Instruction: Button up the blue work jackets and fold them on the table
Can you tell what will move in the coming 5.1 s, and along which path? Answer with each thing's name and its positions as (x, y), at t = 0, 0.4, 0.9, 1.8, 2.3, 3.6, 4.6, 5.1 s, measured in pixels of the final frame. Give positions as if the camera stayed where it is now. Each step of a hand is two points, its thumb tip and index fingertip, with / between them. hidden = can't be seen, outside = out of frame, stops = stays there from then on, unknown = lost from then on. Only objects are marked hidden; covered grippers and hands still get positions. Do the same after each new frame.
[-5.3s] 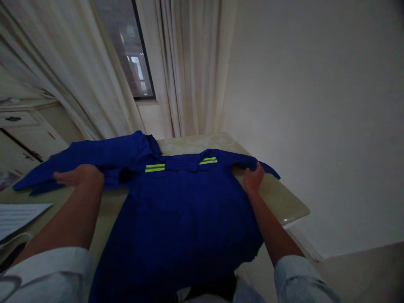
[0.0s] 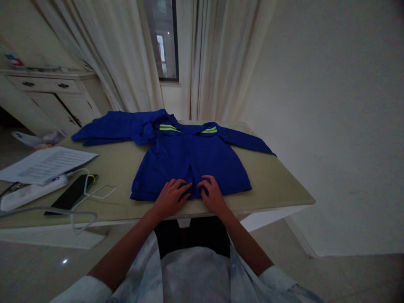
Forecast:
left hand: (189, 194)/(193, 184) (192, 198)/(193, 186) (190, 196)/(193, 186) (190, 196)/(192, 188) (189, 196)/(192, 189) (198, 196)/(198, 186) (200, 198)/(201, 186) (200, 198)/(203, 186)
right hand: (202, 189)/(197, 185) (196, 193)/(194, 190) (194, 197)/(192, 191) (198, 193)/(194, 190) (196, 194)/(193, 187) (194, 178)/(188, 172) (197, 173)/(192, 172) (194, 163)/(192, 161)

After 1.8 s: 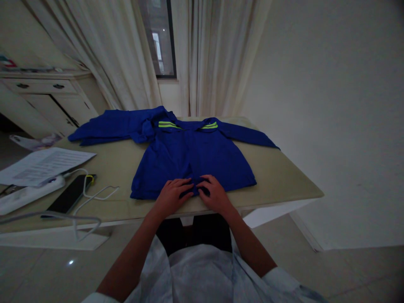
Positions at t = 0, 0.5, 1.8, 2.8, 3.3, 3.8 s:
left hand: (192, 193)/(194, 185) (191, 193)/(194, 186) (201, 193)/(201, 183) (203, 195)/(204, 183) (203, 195)/(206, 183) (206, 210)/(208, 188)
right hand: (200, 190)/(196, 187) (199, 191)/(195, 184) (196, 174)/(189, 169) (199, 170)/(194, 168) (196, 159)/(193, 158) (193, 161)/(190, 160)

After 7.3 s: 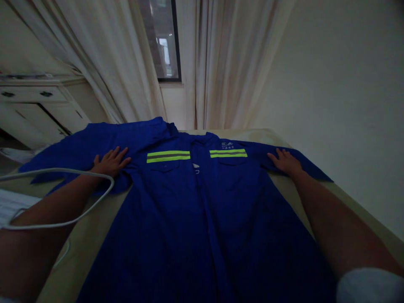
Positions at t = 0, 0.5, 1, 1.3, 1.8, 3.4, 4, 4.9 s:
blue work jacket with yellow reflective stripes: (203, 194) (204, 195) (205, 196) (206, 202) (210, 232) (205, 201) (207, 214) (209, 231)
left hand: (130, 157)/(127, 151) (98, 135)/(87, 134) (36, 139)/(17, 128) (131, 172)/(123, 155) outside/(128, 276) (132, 155)/(129, 147) (195, 217)/(191, 196) outside
right hand: (266, 155)/(275, 151) (264, 155)/(273, 142) (249, 216)/(250, 188) (260, 263)/(259, 221) outside/(307, 265) (239, 165)/(244, 155) (198, 223)/(197, 190) (217, 253)/(204, 233)

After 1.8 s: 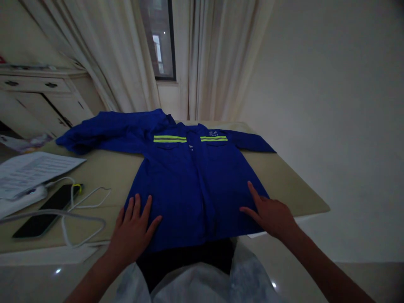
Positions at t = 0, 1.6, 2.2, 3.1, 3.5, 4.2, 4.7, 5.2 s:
left hand: (157, 218)/(150, 196) (144, 133)/(140, 128) (189, 169)/(186, 160) (192, 208)/(206, 199) (190, 212)/(207, 200) (193, 214)/(208, 201) (205, 215)/(214, 199) (205, 215)/(215, 199)
right hand: (241, 206)/(247, 182) (218, 140)/(223, 135) (190, 170)/(190, 154) (202, 183)/(194, 175) (204, 178)/(198, 177) (202, 182)/(192, 179) (199, 178)/(193, 176) (198, 175)/(194, 173)

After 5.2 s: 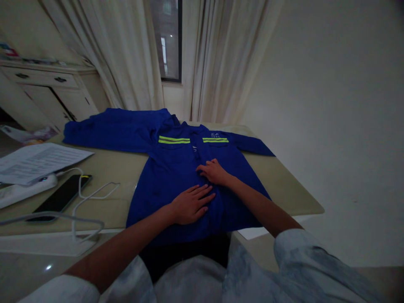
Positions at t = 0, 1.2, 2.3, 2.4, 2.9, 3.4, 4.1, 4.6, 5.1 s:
left hand: (207, 210)/(216, 196) (205, 170)/(206, 159) (209, 225)/(207, 218) (211, 241)/(216, 227) (210, 232)/(218, 223) (209, 233)/(218, 224) (209, 234)/(217, 226) (212, 237)/(219, 227) (216, 237)/(220, 229)
right hand: (201, 173)/(197, 172) (202, 182)/(204, 180) (204, 208)/(211, 208) (203, 207)/(211, 208) (204, 204)/(211, 204) (203, 207)/(211, 207) (203, 207)/(211, 207) (202, 194)/(209, 196) (192, 144)/(196, 147)

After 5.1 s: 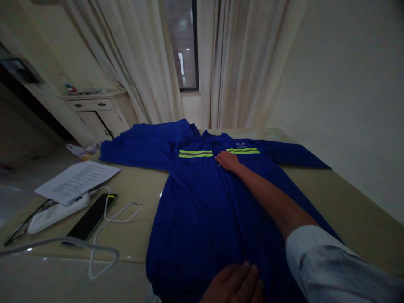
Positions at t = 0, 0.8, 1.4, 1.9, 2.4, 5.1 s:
left hand: (256, 296)/(261, 283) (275, 302)/(262, 292) (210, 211)/(211, 207) (207, 141)/(207, 136) (208, 136)/(204, 133) (254, 169)/(248, 159)
right hand: (214, 157)/(219, 159) (221, 160)/(222, 161) (209, 167)/(211, 164) (225, 139)/(227, 135) (225, 139)/(227, 133) (310, 143)/(310, 142)

